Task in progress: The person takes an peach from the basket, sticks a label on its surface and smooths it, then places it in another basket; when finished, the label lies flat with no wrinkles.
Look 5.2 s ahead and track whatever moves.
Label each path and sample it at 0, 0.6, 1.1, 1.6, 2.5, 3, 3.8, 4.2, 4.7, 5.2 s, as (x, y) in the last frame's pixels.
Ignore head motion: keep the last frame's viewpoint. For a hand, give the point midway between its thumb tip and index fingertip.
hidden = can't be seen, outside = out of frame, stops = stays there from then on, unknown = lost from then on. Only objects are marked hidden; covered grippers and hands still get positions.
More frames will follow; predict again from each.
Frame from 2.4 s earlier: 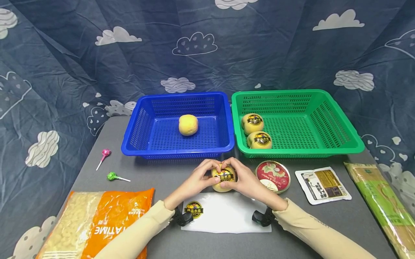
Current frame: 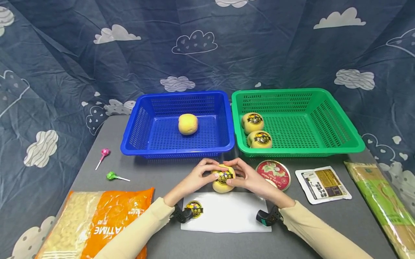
yellow peach: (224, 179) (223, 179) (223, 180) (223, 180) (224, 180) (231, 181) (287, 128) (287, 137) (285, 141) (283, 142)
black and gold label sticker: (225, 177) (224, 177) (223, 178) (223, 178) (224, 178) (230, 180) (288, 123) (289, 133) (286, 137) (285, 139)
left hand: (228, 173) (228, 175) (227, 177) (227, 176) (228, 172) (242, 181) (300, 125) (301, 136) (297, 136) (233, 128)
right hand: (231, 172) (231, 174) (232, 176) (234, 173) (254, 162) (306, 151) (307, 150) (306, 149) (307, 150) (303, 147)

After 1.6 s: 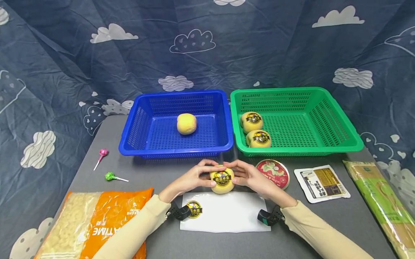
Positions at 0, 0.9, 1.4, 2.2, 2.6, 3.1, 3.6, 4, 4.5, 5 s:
yellow peach: (222, 180) (223, 180) (230, 181) (286, 127) (286, 136) (284, 140) stops
black and gold label sticker: (222, 178) (223, 178) (229, 180) (286, 122) (288, 132) (285, 137) stops
left hand: (226, 175) (227, 172) (241, 180) (298, 125) (299, 135) (296, 135) (232, 128) (187, 147) (170, 147) (169, 144)
right hand: (233, 173) (253, 161) (305, 150) (306, 149) (305, 148) (306, 149) (302, 146) (270, 126) (214, 104) (193, 110)

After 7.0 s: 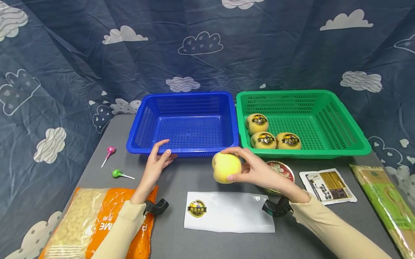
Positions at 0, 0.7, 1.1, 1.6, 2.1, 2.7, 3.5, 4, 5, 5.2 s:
yellow peach: (226, 168) (228, 176) stops
black and gold label sticker: (196, 209) (196, 209) (196, 209) (196, 208) (198, 209) (216, 179) (227, 173) stops
left hand: (176, 145) (176, 145) (187, 159) (207, 207) (208, 209) (223, 178) (235, 174) (232, 170) (232, 167) (234, 170)
right hand: (230, 165) (232, 174) (239, 173) (245, 213) (247, 219) (247, 219) (244, 201) (237, 172) stops

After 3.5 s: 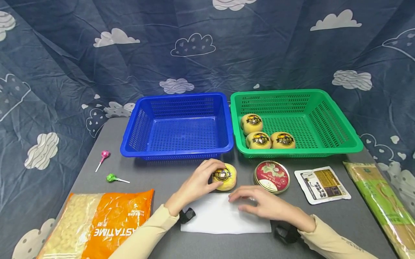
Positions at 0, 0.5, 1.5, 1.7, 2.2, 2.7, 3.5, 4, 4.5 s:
right hand: (240, 201) (233, 172) (236, 173) (236, 172) (237, 170) (238, 168) (232, 173) (236, 171) (237, 170)

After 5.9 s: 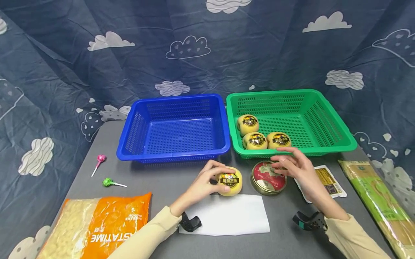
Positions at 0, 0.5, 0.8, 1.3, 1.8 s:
yellow peach: (230, 181) (261, 152) (271, 124) (276, 116) (276, 121)
black and gold label sticker: (229, 179) (260, 151) (270, 120) (278, 111) (277, 114)
left hand: (238, 178) (268, 150) (280, 120) (288, 111) (285, 115)
right hand: (283, 153) (306, 149) stops

